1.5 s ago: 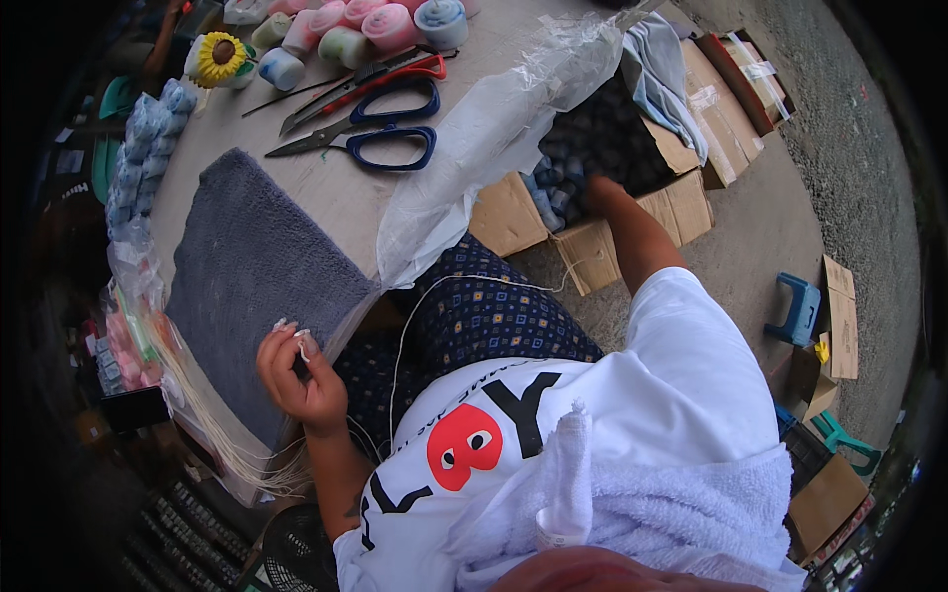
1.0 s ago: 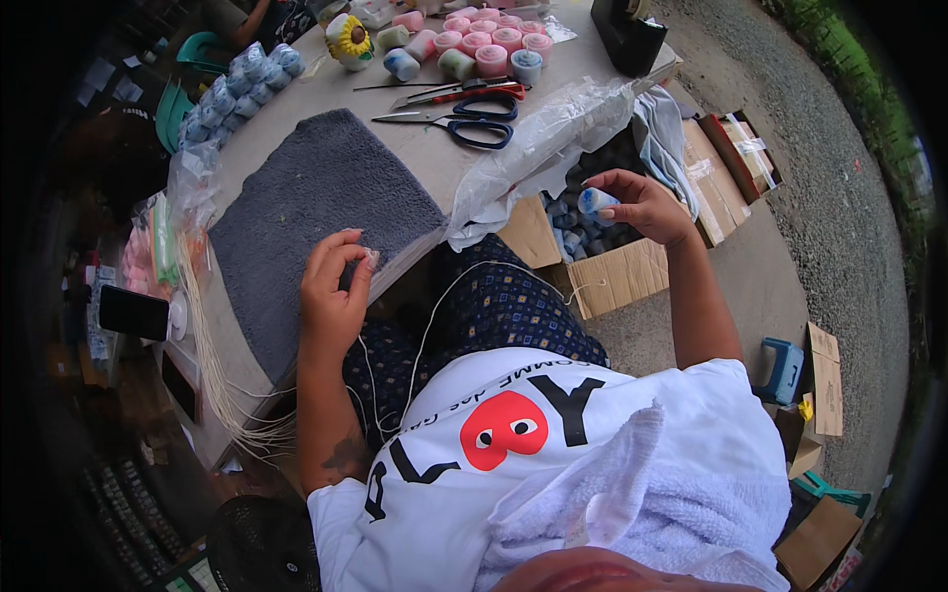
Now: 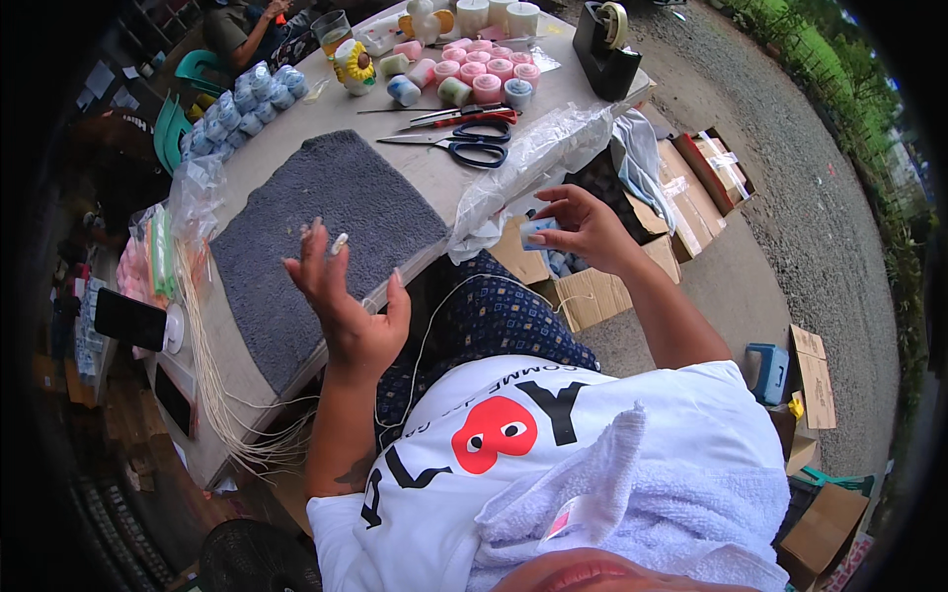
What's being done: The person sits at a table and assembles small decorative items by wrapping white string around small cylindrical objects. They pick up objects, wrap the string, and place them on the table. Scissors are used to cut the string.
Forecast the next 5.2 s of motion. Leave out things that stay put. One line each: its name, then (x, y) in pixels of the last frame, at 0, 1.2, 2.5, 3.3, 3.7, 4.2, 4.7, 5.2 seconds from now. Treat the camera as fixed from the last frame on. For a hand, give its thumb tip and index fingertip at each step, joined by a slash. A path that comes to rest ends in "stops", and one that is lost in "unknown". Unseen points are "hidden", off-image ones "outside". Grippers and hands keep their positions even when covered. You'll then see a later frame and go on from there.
small blue rose-topped candle: (539, 234) (548, 228) (550, 219) (430, 206) (377, 209) (365, 205) (347, 235) (354, 223)
light grey cloth: (640, 163) (709, 167) (630, 281) (738, 159) (634, 183) (603, 208) stops
red utility knife: (467, 115) (467, 115) (467, 115) (467, 115) (467, 115) (467, 115) (438, 111) (486, 198)
left hand: (398, 274)/(360, 236) (555, 246)/(548, 216) (546, 245)/(542, 200) (456, 221)/(424, 188) (402, 217)/(377, 196) (384, 217)/(363, 184) (367, 237)/(332, 220) (383, 230)/(353, 208)
right hand: (533, 237)/(534, 197) (787, 157)/(766, 141) (550, 256)/(555, 208) (697, 131)/(696, 106) (631, 188)/(634, 182) (468, 124)/(462, 112) (450, 113)/(452, 101) (447, 172)/(438, 169)

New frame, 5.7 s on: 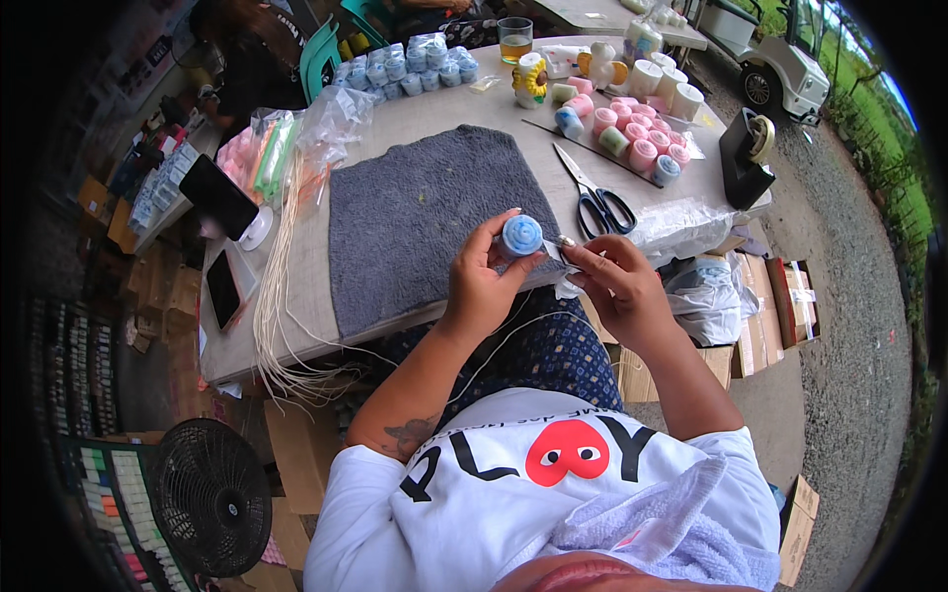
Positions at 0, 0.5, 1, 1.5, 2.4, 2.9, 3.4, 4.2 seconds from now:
small blue rose-topped candle: (520, 235) (523, 244) (525, 245) (540, 257) (527, 251) (528, 256) (525, 252) (520, 255)
red utility knife: (604, 272) (618, 270) (619, 268) (628, 262) (618, 271) (621, 266) (622, 262) (603, 181)
left hand: (535, 256)/(516, 214) (538, 264)/(522, 222) (541, 268)/(527, 226) (552, 279)/(545, 236) (544, 276)/(519, 239) (544, 280)/(525, 242) (553, 280)/(534, 232) (539, 279)/(528, 236)
right hand: (577, 282)/(567, 250) (581, 284)/(567, 252) (584, 282)/(567, 251) (599, 277)/(578, 250) (589, 292)/(573, 267) (592, 286)/(574, 261) (592, 286)/(571, 262) (592, 188)/(575, 168)

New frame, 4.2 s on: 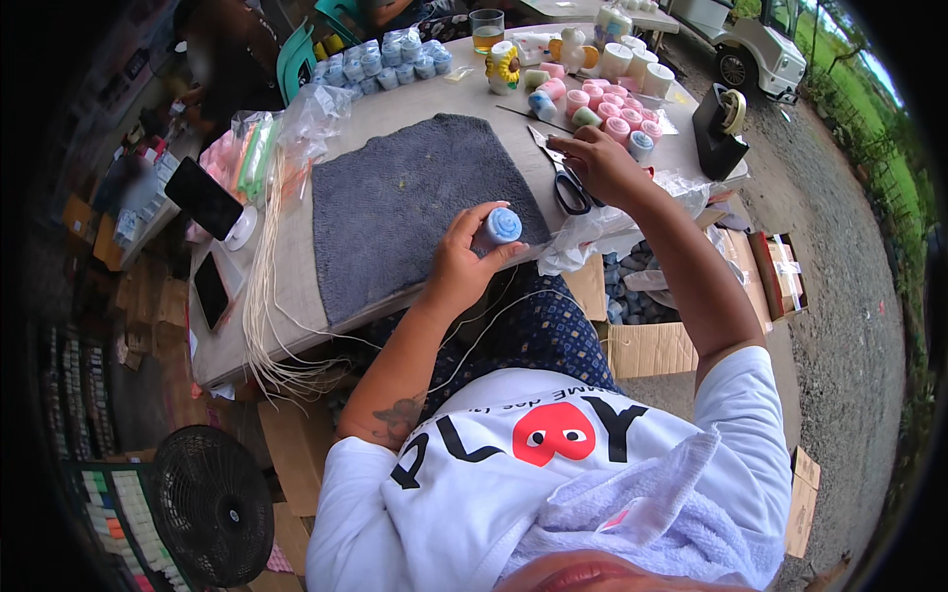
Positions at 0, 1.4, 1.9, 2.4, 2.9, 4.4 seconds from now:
small blue rose-topped candle: (502, 226) (632, 251) (619, 301) (465, 314) (452, 327) (421, 231)
light grey cloth: (652, 278) (776, 252) (706, 322) (764, 265) (685, 276) (685, 276)
red utility knife: (581, 154) (584, 133) stops
left hand: (522, 249)/(509, 207) (636, 275)/(634, 250) (613, 318)/(625, 279) (487, 333)/(480, 306) (469, 344)/(462, 313) (383, 227)/(450, 220)
right hand: (570, 161)/(552, 143) (751, 285)/(754, 279) (646, 237)/(632, 244) (834, 206)/(824, 206) (590, 320)/(583, 314) (502, 263)/(505, 253)

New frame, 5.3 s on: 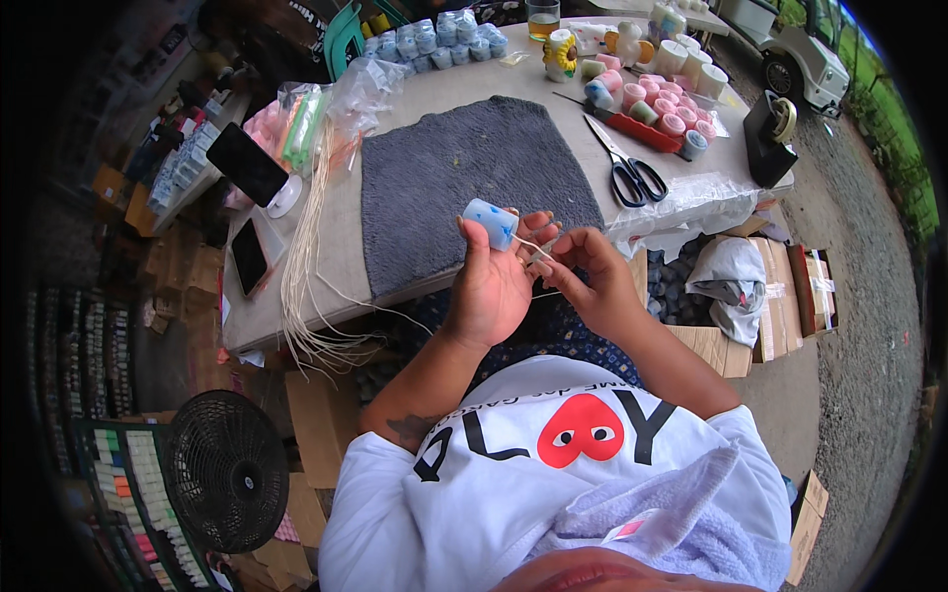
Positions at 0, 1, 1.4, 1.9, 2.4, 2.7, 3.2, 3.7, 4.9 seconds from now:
small blue rose-topped candle: (490, 223) (506, 230) (517, 237) (530, 247) (626, 250) (706, 241) (548, 291) (545, 279) (516, 242)
long white string: (539, 255) (545, 302) (542, 306) (538, 328) (429, 276) (498, 344) (533, 333) (472, 308) (490, 346)
left hand: (456, 223)/(519, 211) (489, 241)/(531, 219) (518, 245)/(541, 226) (534, 250)/(531, 209) (159, 329)/(177, 280) (206, 425)/(223, 419) (504, 319)/(503, 263) (466, 345)/(453, 296) (542, 248)/(529, 228)
right hand: (546, 264)/(555, 254) (547, 271)/(548, 257) (547, 271)/(547, 254) (535, 279)/(539, 223) (633, 274)/(620, 229) (710, 263)/(704, 230) (579, 304)/(554, 267) (571, 294)/(550, 257) (623, 227)/(607, 165)

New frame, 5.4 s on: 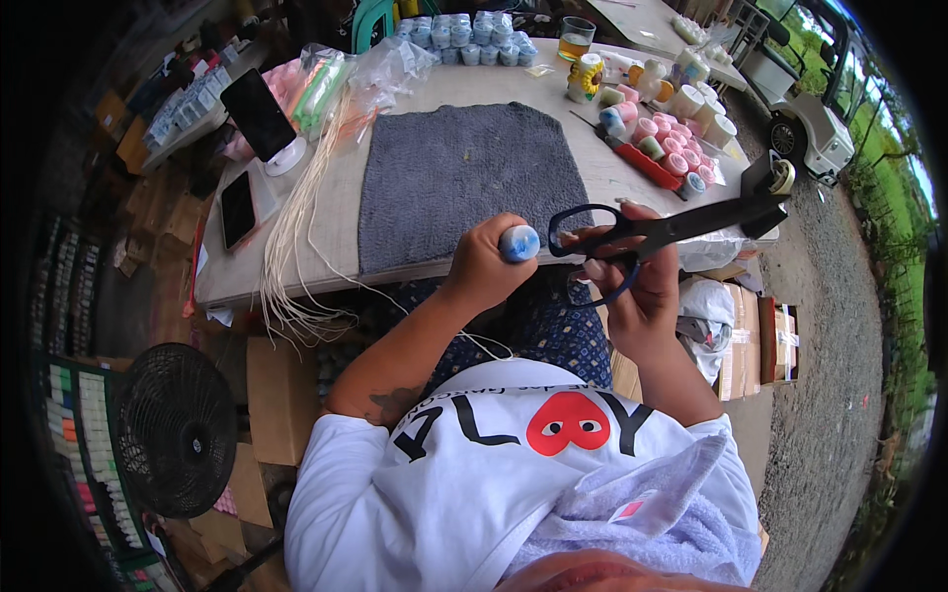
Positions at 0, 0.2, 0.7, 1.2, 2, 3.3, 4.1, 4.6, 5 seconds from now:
small blue rose-topped candle: (518, 244) (516, 239) (517, 241) (473, 225) (213, 104) (484, 68) stops
blue-handled scissors: (652, 237) (611, 231) (672, 250) (616, 186) (626, 185) stops
long white string: (481, 342) (480, 339) (477, 340) (467, 341) (472, 191) (458, 237) (448, 248) (447, 250) (512, 181)
left hand: (535, 254)/(529, 233) (534, 252)/(530, 233) (532, 250)/(527, 227) (516, 247)/(506, 231) (187, 91)/(230, 88) (455, 303)/(467, 286) (514, 333)/(521, 292) (528, 306)/(529, 301) (514, 275)/(521, 266)
right hand: (588, 272)/(620, 210) (592, 268)/(619, 214) (576, 268)/(594, 200) (622, 213)/(623, 179) (674, 288)/(678, 283) (628, 310)/(619, 301) (581, 321)/(579, 315) (627, 316)/(622, 309) (644, 323)/(642, 322)

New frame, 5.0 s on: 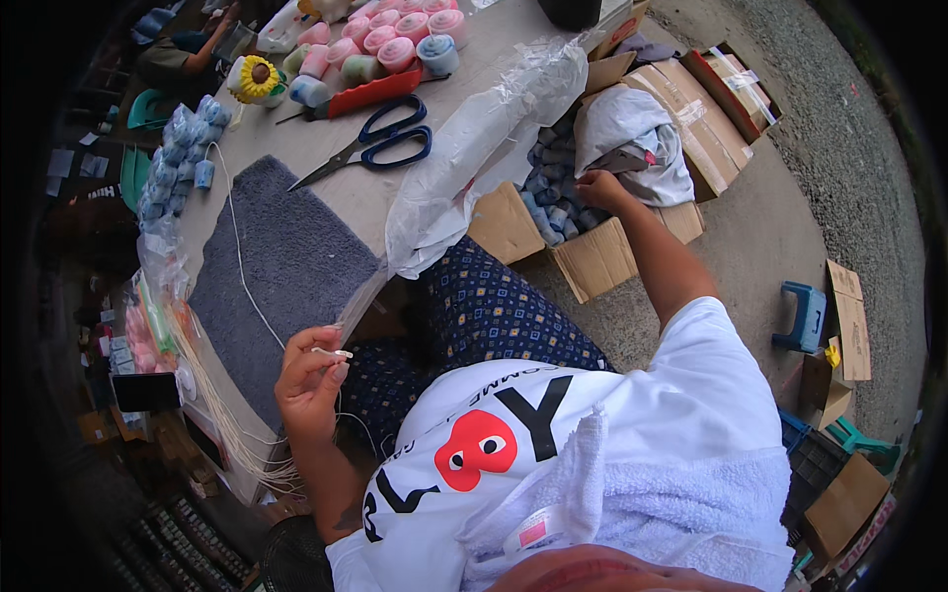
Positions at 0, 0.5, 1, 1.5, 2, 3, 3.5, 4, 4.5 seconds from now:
small blue rose-topped candle: hidden hidden hidden (559, 204) (416, 255) (365, 309) (361, 330) (365, 324) (365, 335)
long white string: (259, 311) (251, 287) (256, 298) (262, 310) (290, 385) (294, 393) stops
left hand: (345, 367)/(339, 359) (321, 366)/(322, 357) unknown
right hand: (572, 189)/(572, 187) (555, 177)/(560, 167) (566, 223)/(561, 218) (559, 222)/(550, 194) (431, 246)/(405, 236) (370, 320)/(355, 277) (368, 322)/(349, 303) (369, 304)/(356, 311) (370, 347)/(355, 303)

